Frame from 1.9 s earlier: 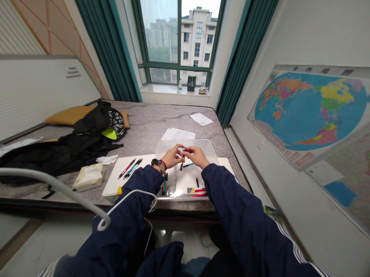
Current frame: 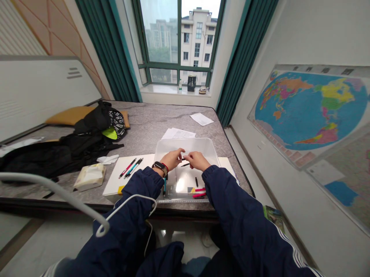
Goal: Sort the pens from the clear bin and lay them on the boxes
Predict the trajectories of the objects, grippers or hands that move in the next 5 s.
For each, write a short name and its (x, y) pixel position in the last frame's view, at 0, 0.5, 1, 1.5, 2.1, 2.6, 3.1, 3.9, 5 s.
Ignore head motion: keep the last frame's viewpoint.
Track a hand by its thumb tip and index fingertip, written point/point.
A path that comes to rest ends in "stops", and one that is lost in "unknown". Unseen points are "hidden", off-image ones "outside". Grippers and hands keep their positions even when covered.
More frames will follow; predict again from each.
right hand: (184, 157)/(187, 162) (185, 156)/(187, 162) (186, 155)/(189, 160) (186, 152)/(189, 157) (176, 189)/(171, 187) (172, 196)/(167, 194) (169, 197)/(166, 199) (183, 185)/(183, 186) (205, 195)/(203, 193)

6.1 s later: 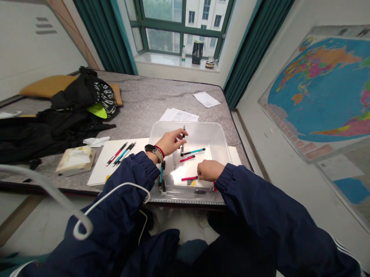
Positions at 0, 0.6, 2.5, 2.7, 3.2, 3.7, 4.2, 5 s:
white pen with black grip: (183, 141) (174, 130) (176, 126) (175, 126) (176, 126) (182, 134) (185, 131) (186, 137)
left hand: (186, 141)/(187, 136) (175, 129)/(178, 126) (176, 131)/(180, 129) (176, 132)/(180, 130) (177, 132)/(181, 130) (178, 132)/(182, 128) (180, 134)/(181, 132) (179, 138)/(180, 137)
right hand: (200, 178)/(200, 175) (201, 185)/(202, 180) unknown

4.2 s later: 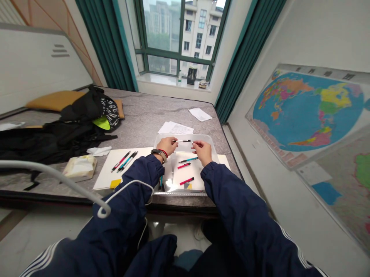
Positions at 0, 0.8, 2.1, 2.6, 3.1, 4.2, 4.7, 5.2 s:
white pen with black grip: (183, 141) (183, 146) (184, 142) (185, 143) (184, 144) (180, 140) (146, 140) (138, 155)
left hand: (178, 144)/(179, 142) (177, 147)/(178, 146) (180, 142)/(180, 141) (180, 144)/(179, 142) (180, 144)/(179, 141) (175, 140)/(175, 137) (142, 135)/(143, 134) (140, 159)/(138, 160)
right hand: (192, 143)/(193, 143) (193, 147)/(191, 145) (190, 142)/(190, 149) (192, 143)/(192, 151) (192, 143)/(191, 151) (191, 144)/(187, 151) (186, 172)/(182, 160) (192, 164)/(186, 160)

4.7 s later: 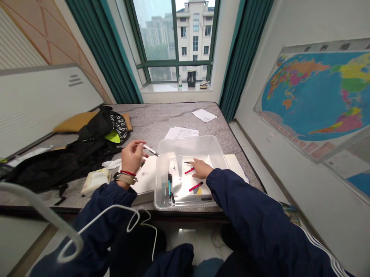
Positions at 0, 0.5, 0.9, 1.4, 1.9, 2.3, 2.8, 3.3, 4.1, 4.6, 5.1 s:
white pen with black grip: (149, 149) (145, 165) (143, 167) (140, 169) stops
red pen barrel: (190, 171) (190, 171) (190, 171) (188, 171) (185, 162) (183, 157) (180, 152) (180, 151) (180, 152) (179, 147) (176, 143)
left hand: (145, 145)/(146, 144) (148, 168)/(146, 169) (188, 153)/(190, 151) (183, 164)/(185, 165) (185, 164)/(187, 163) (188, 152)/(188, 153) (186, 151)/(186, 150) (186, 152)/(186, 151) (185, 152)/(185, 152) (183, 147)/(183, 149) (179, 144)/(181, 145)
right hand: (194, 176)/(189, 164) (199, 167)/(193, 164) (203, 165)/(200, 163) (194, 169)/(192, 169) (190, 164)/(191, 165) (185, 159)/(184, 161) (180, 179)/(177, 177) (176, 186)/(171, 178) (178, 180)/(177, 175) (181, 177)/(179, 176) (185, 175)/(183, 173)

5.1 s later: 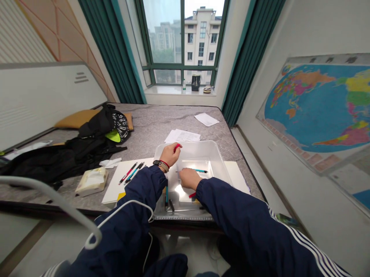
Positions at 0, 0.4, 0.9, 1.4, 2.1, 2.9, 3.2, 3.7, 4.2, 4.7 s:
red pen barrel: (177, 147) (179, 149) (181, 153) (186, 156) stops
left hand: (180, 148)/(183, 149) (181, 151)/(185, 150) (182, 155)/(186, 155) (187, 160)/(189, 159) (188, 160)/(189, 161) (186, 158)/(187, 159) (186, 158)/(187, 159) stops
right hand: (184, 180)/(182, 178) (190, 165)/(190, 164) (194, 159)/(194, 158) (190, 155)/(190, 154) (188, 150)/(190, 154) (192, 153)/(194, 153) (193, 151)/(196, 157) (190, 151)/(194, 157) (190, 152)/(193, 152) (190, 150)/(193, 152)

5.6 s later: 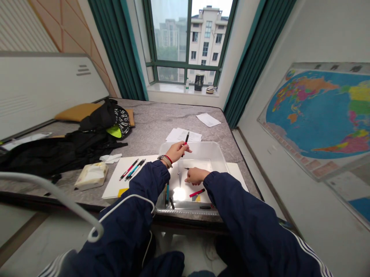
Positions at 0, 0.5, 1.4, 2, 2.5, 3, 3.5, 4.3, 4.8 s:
red pen barrel: (185, 143) (186, 150) (187, 150) (187, 150) (186, 149) (187, 148) (187, 148) (185, 145) (184, 144)
left hand: (189, 145)/(188, 149) (189, 153)/(189, 153) (190, 152)/(190, 154) (189, 152)/(189, 154) (188, 152)/(188, 154) (189, 152)/(188, 154) (189, 151)/(188, 154) (188, 148)/(187, 149) (188, 146)/(187, 146)
right hand: (186, 182)/(191, 185) (187, 195)/(187, 191) (172, 207)/(169, 208) (171, 206)/(171, 203) (172, 206)/(170, 207) (176, 195)/(175, 194) (210, 199)/(206, 194) (193, 184)/(193, 185) (194, 150)/(194, 149)

